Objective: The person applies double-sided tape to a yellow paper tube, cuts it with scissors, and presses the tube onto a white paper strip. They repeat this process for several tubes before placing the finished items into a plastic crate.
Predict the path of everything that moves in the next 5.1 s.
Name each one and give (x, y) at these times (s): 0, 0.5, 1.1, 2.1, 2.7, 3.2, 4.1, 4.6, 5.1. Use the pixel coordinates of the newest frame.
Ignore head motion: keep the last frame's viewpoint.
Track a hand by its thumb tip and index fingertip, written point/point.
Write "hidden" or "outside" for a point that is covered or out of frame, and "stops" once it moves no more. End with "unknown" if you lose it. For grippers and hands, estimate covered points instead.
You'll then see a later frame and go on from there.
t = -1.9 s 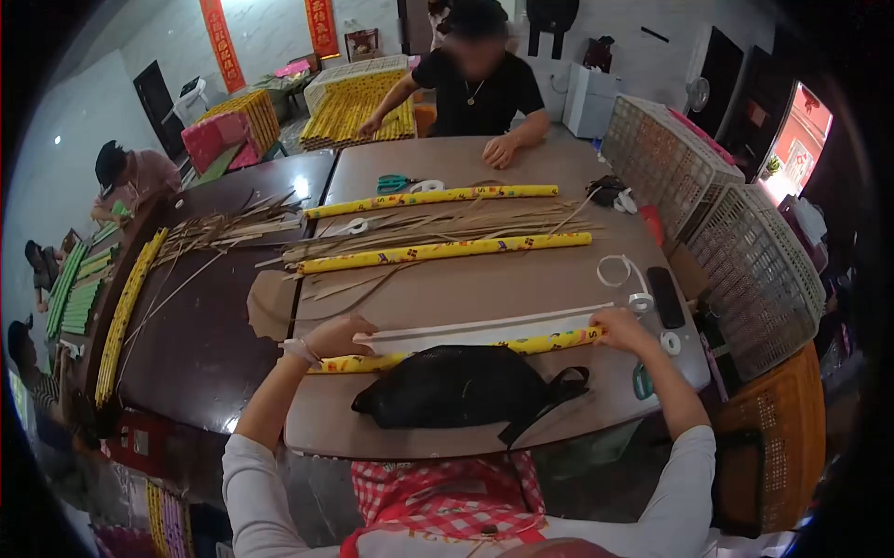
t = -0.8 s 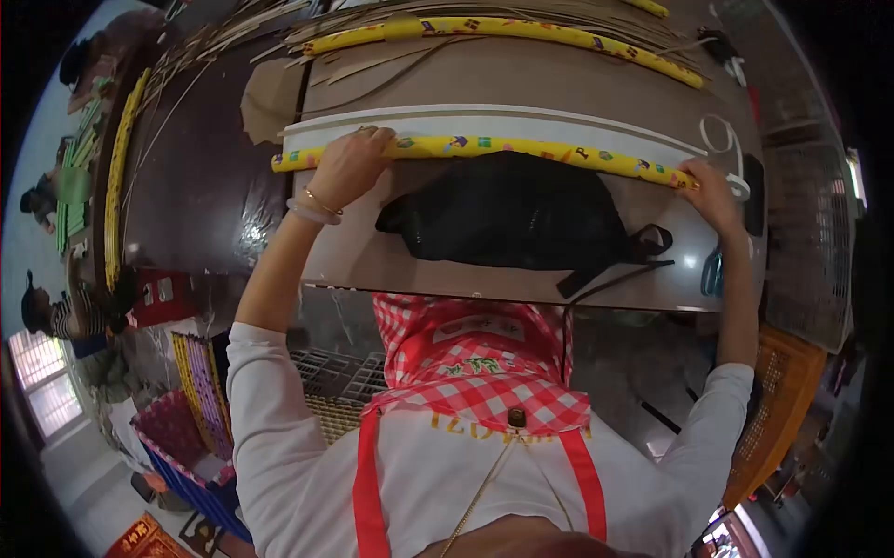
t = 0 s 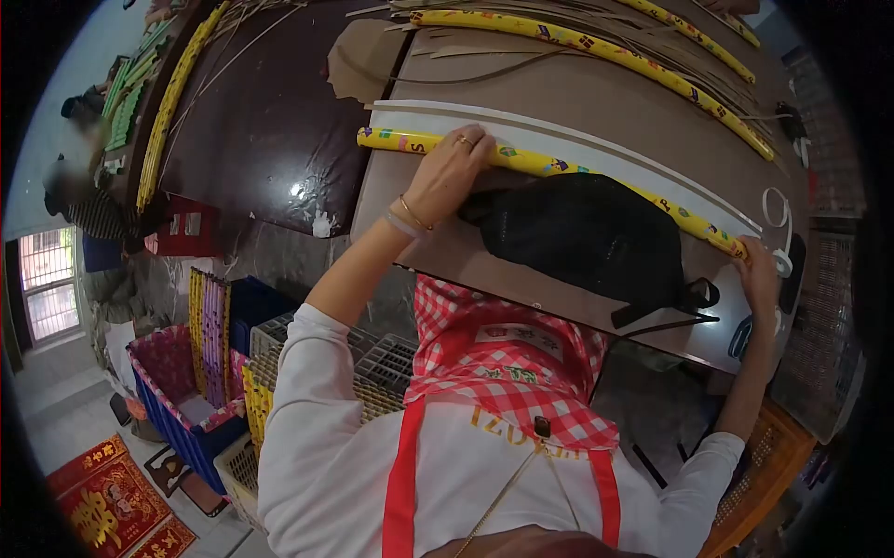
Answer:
yellow patterned paper tube: (576, 170) (576, 171) (602, 180) (609, 180) (580, 171) (580, 171) (613, 179) (603, 169) (610, 166)
left hand: (485, 165)/(491, 145) (474, 165)/(481, 135) (477, 165)/(490, 145) (474, 172)/(491, 142) (472, 168)/(472, 147) (477, 166)/(475, 136) (483, 166)/(483, 135) (485, 145)/(488, 99) (499, 120)/(502, 114)

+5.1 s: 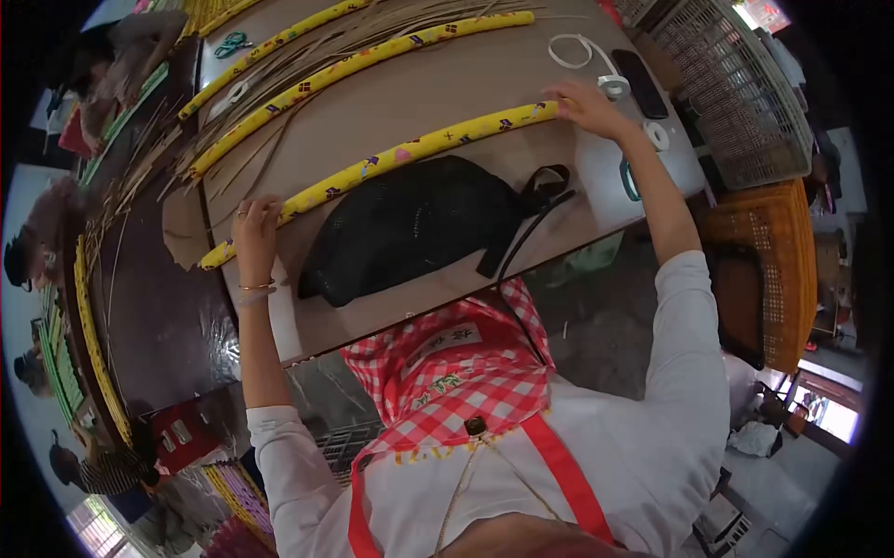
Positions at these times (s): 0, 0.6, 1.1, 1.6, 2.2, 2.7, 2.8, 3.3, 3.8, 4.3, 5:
yellow patterned paper tube: (374, 165) (405, 147) (419, 141) (395, 149) (381, 154) (377, 156) (379, 156) (377, 158) (378, 165) stops
right hand: (557, 116)/(548, 100) (517, 122)/(514, 88) (583, 117)/(594, 89) (554, 114)/(540, 95) (490, 136)/(476, 120) (488, 129)/(470, 111) (489, 123)/(472, 104) (480, 135)/(464, 117) (485, 142)/(477, 123) (494, 141)/(485, 114) (487, 134)/(458, 125)

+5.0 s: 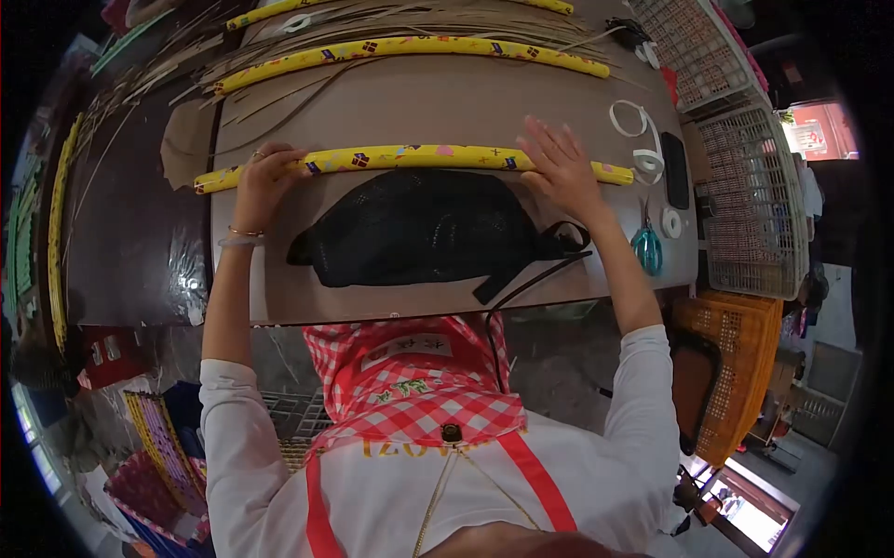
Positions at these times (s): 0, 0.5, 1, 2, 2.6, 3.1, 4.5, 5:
yellow patterned paper tube: (416, 156) (410, 154) (408, 155) (403, 155) (424, 154) (443, 152) (391, 155) (388, 154)
right hand: (532, 168)/(511, 149) (499, 173)/(476, 144) (503, 170)/(465, 157) (476, 162)/(442, 145) (452, 158)/(415, 153) (589, 192)/(600, 155) (430, 153)/(390, 146) (433, 148)/(393, 141)

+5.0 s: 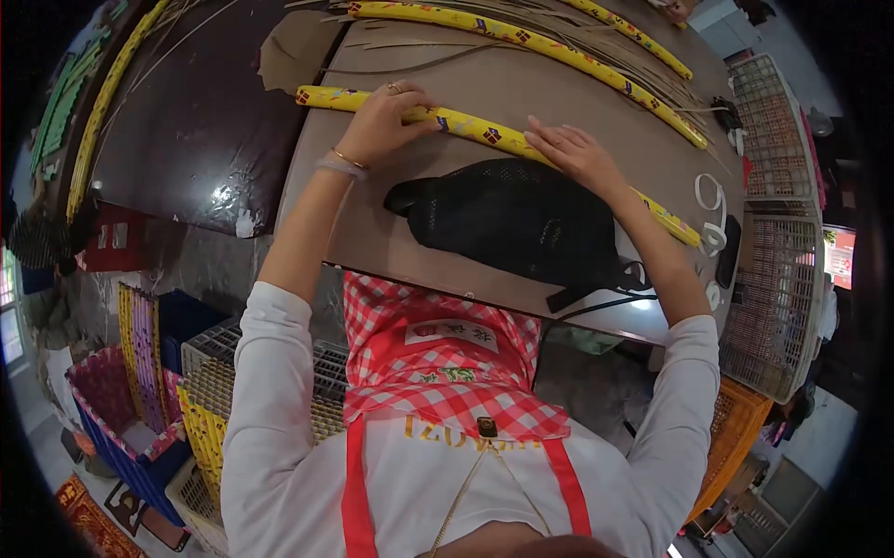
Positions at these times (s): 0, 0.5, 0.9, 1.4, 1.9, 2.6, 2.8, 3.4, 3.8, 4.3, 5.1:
yellow patterned paper tube: (520, 142) (523, 144) (523, 145) (531, 124) (517, 121) (506, 117) (506, 118) (511, 119) (517, 125) stops
left hand: (433, 126)/(434, 103) (467, 149)/(491, 118) (375, 125)/(377, 92) (386, 116)/(383, 89) (384, 117)/(382, 90) (382, 117)/(380, 89) (391, 120)/(382, 91) (421, 109)/(413, 93) (409, 113)/(405, 89) (409, 111)/(401, 86) (422, 109)/(400, 83)
right hand: (554, 154)/(528, 133) (552, 157)/(525, 134) (552, 154)/(529, 136) (514, 136)/(496, 94) (492, 147)/(467, 119) (451, 124)/(428, 86) (452, 128)/(430, 87) (457, 133)/(435, 94) (451, 131)/(433, 94) (453, 132)/(429, 110) (453, 132)/(441, 92)

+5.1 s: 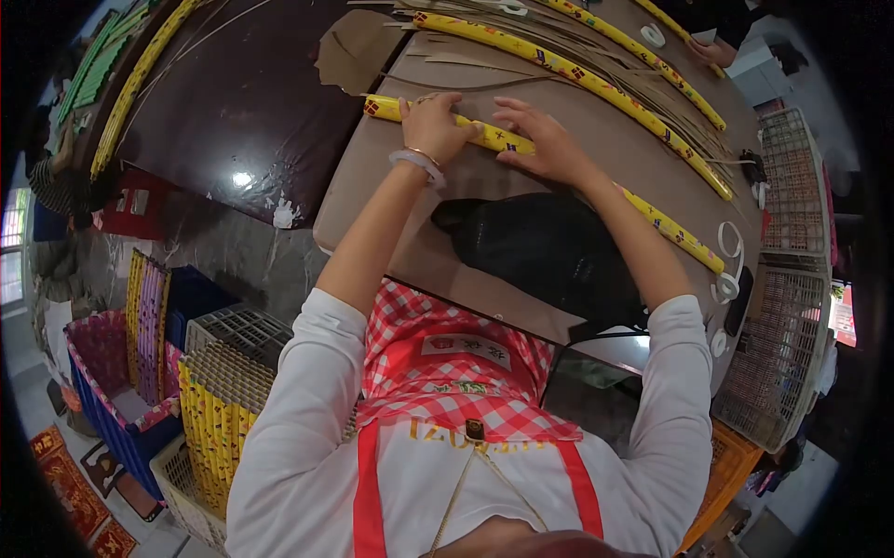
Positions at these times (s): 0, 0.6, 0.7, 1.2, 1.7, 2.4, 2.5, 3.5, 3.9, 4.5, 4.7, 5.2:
yellow patterned paper tube: (567, 159) (559, 156) (557, 155) (543, 156) (544, 154) (547, 155) (546, 156) (547, 154) (544, 156) (554, 160) stops
left hand: (478, 130)/(458, 101) (378, 124)/(341, 103) (416, 125)/(355, 103) (377, 101)/(343, 92) (387, 97)/(374, 112) (367, 96)/(374, 102) (380, 105)/(376, 106) (385, 107)/(368, 105) (386, 112)/(366, 104) (366, 97)/(361, 106) stops
right hand: (505, 158)/(499, 118) (503, 158)/(496, 109) (504, 157)/(497, 109) (504, 156)/(494, 109) (505, 157)/(495, 111) (504, 159)/(495, 109) (505, 159)/(495, 110) (504, 157)/(496, 109) (505, 158)/(497, 109) (504, 158)/(497, 112) (506, 147)/(500, 121) (480, 134)/(494, 132)

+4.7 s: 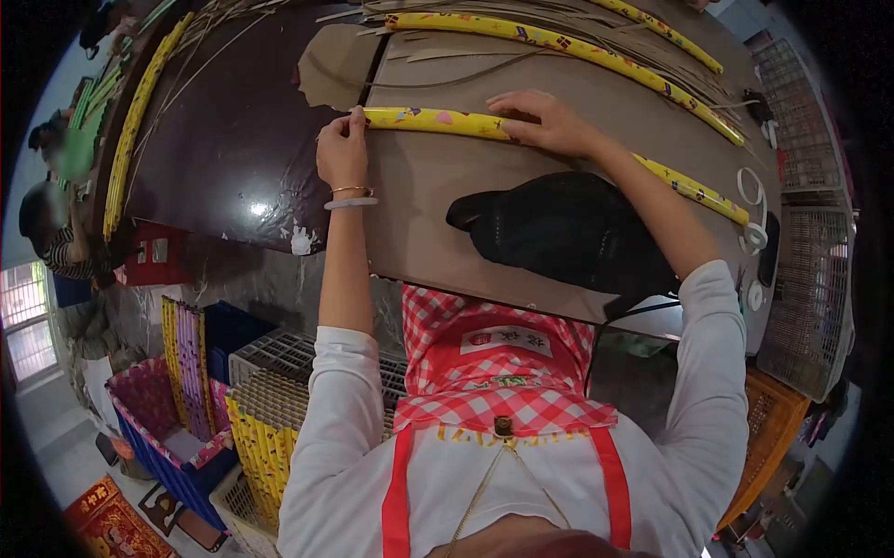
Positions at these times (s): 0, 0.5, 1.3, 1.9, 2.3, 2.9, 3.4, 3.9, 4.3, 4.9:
yellow patterned paper tube: (562, 137) (556, 134) (562, 140) (564, 137) (561, 147) (547, 148) (529, 147) (528, 152) (529, 154) (535, 152)
left hand: (359, 109)/(352, 123) (360, 110)/(354, 125) (361, 112)/(354, 124) (354, 110)/(347, 123) (450, 143)/(446, 141) (452, 148)/(437, 134) stops
right hand: (505, 133)/(495, 107) (477, 124)/(491, 120) (483, 127)/(487, 118) (534, 145)/(525, 117) (525, 155)/(515, 127) (463, 132)/(461, 127) (461, 130)/(462, 124) (462, 125)/(463, 118) (461, 128)/(463, 120) (468, 123)/(466, 121)

